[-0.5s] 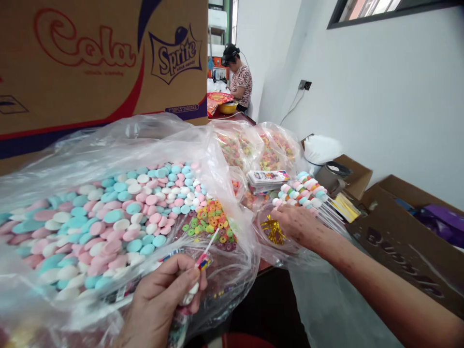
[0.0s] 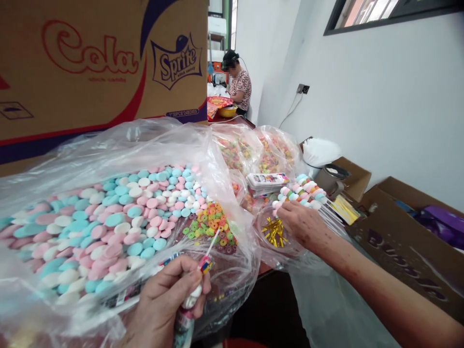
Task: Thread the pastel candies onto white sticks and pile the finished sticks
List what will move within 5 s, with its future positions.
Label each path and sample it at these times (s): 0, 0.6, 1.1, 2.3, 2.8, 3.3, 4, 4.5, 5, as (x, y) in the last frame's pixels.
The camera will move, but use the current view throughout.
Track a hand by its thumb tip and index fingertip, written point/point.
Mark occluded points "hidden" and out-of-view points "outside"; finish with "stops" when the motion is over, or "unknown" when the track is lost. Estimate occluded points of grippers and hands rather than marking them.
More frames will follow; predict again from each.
wrapped pastel candy stick: (189, 304) (197, 313) (185, 308) outside (174, 237) (150, 230) (108, 280) hidden hidden
gold twist tie: hidden (210, 267) (183, 267) hidden hidden hidden hidden hidden hidden
left hand: (206, 269)/(200, 286) (211, 270)/(211, 284) (196, 265)/(194, 274) (186, 335)/(202, 334) (177, 267)/(185, 259) (50, 259)/(122, 282) (101, 311)/(109, 301) unknown
right hand: (285, 218)/(281, 219) (219, 263)/(213, 275) (208, 267)/(205, 281) (200, 315)/(202, 319) (188, 232)/(188, 245) (158, 263)/(152, 282) outside outside (203, 328)/(192, 346)

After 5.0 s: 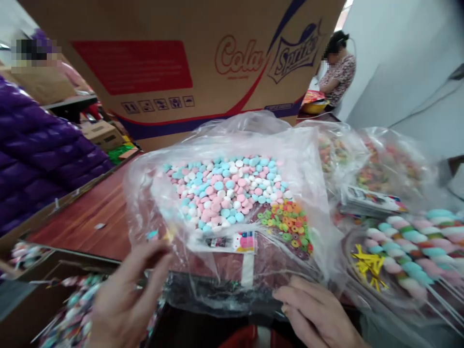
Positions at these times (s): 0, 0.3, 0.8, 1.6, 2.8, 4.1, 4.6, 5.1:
printed clear wrapper sleeve: (228, 242) (228, 242) (247, 240) (306, 265) (327, 281) (315, 261) (335, 259) hidden
right hand: (293, 301)/(280, 307) (309, 307)/(296, 308) (301, 307)/(286, 306) (304, 262)/(301, 272) (331, 266)/(336, 287) (316, 263)/(314, 269) (332, 259)/(328, 267) outside

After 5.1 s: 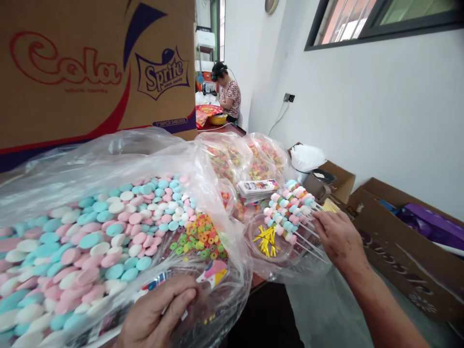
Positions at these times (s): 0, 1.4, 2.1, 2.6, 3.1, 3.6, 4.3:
printed clear wrapper sleeve: hidden (168, 296) (173, 310) (168, 308) (172, 305) (164, 318) outside
pastel candy stick: (284, 220) (222, 262) (215, 285) (209, 284) (209, 275) (200, 290) (204, 321)
right hand: (312, 219)/(310, 219) (270, 247)/(260, 245) (255, 255)/(252, 266) (248, 251)/(255, 267) (247, 249)/(255, 264) (244, 257)/(242, 268) (238, 266)/(233, 270)

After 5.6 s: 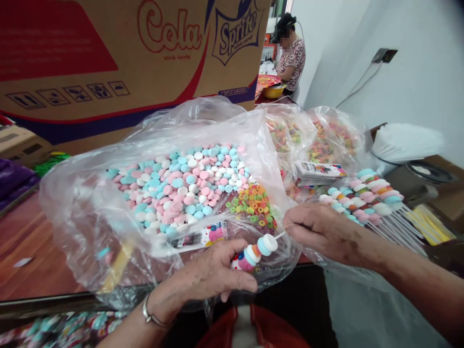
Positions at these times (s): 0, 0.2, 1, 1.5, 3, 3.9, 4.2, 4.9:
printed clear wrapper sleeve: (236, 266) (237, 281) (235, 270) (240, 279) (227, 285) (230, 286) (234, 275) (237, 266)
pastel candy stick: (251, 255) (250, 267) (247, 265) (249, 275) (237, 274) (237, 278) (238, 272) (241, 263)
left hand: (262, 291)/(256, 269) (260, 318)/(255, 294) (263, 291)/(247, 275) (268, 310)/(257, 278) (238, 337)/(235, 300) (244, 337)/(244, 303) (253, 313)/(249, 280) (258, 292)/(252, 266)
right hand: (288, 229)/(303, 241) (281, 238)/(287, 246) (284, 246)/(292, 260) (277, 250)/(286, 262) (273, 236)/(282, 248) (270, 237)/(278, 250) (270, 241)/(281, 254) (273, 233)/(279, 244)

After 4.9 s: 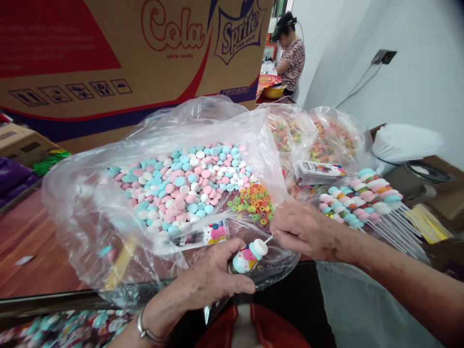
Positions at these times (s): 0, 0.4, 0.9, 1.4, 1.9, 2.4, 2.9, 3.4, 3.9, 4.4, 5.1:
printed clear wrapper sleeve: (240, 263) (239, 266) (240, 282) (241, 269) (241, 268) (239, 269) (247, 275) (230, 276) (242, 245) (232, 268) (230, 277)
pastel candy stick: (244, 260) (242, 265) (242, 278) (244, 268) (244, 267) (241, 267) (247, 275) (233, 269) (242, 245) (235, 264) (233, 273)
left hand: (261, 288)/(254, 263) (262, 293)/(252, 270) (249, 338)/(247, 303) (266, 303)/(255, 274) (261, 292)/(249, 272) (260, 292)/(250, 272) (270, 295)/(264, 268) (243, 228)/(248, 245) (244, 218)/(244, 232) (251, 239)/(250, 248) (257, 245)/(248, 269)
right hand: (276, 230)/(281, 241) (270, 238)/(273, 248) (270, 233)/(278, 248) (272, 250)/(281, 259) (274, 244)/(281, 254) (267, 244)/(275, 251) (255, 267)/(260, 273) (252, 224)/(240, 202) (240, 241)/(249, 233) (250, 251)/(243, 225) (271, 236)/(261, 234)

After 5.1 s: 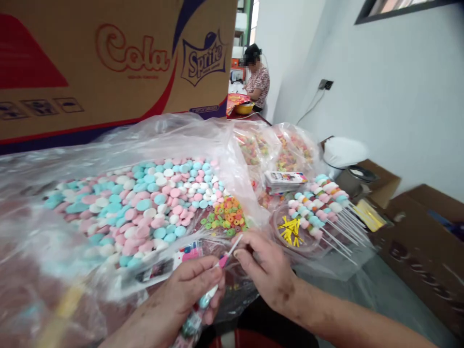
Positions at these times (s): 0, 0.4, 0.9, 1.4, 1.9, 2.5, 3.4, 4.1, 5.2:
printed clear wrapper sleeve: (199, 311) (218, 313) (214, 300) (209, 287) (211, 288) (220, 297) (194, 308) (186, 329) (162, 248)
pastel candy stick: (203, 305) (218, 313) (215, 298) (211, 284) (212, 285) (221, 293) (196, 303) (186, 329) (162, 251)
right hand: (241, 254)/(232, 254) (244, 295)/(232, 279) (245, 283)/(255, 291) (295, 226)/(293, 227) (298, 220)/(293, 222) (243, 248)/(241, 259) (226, 279)/(221, 277) (222, 305)/(217, 299) (179, 273)/(173, 286)

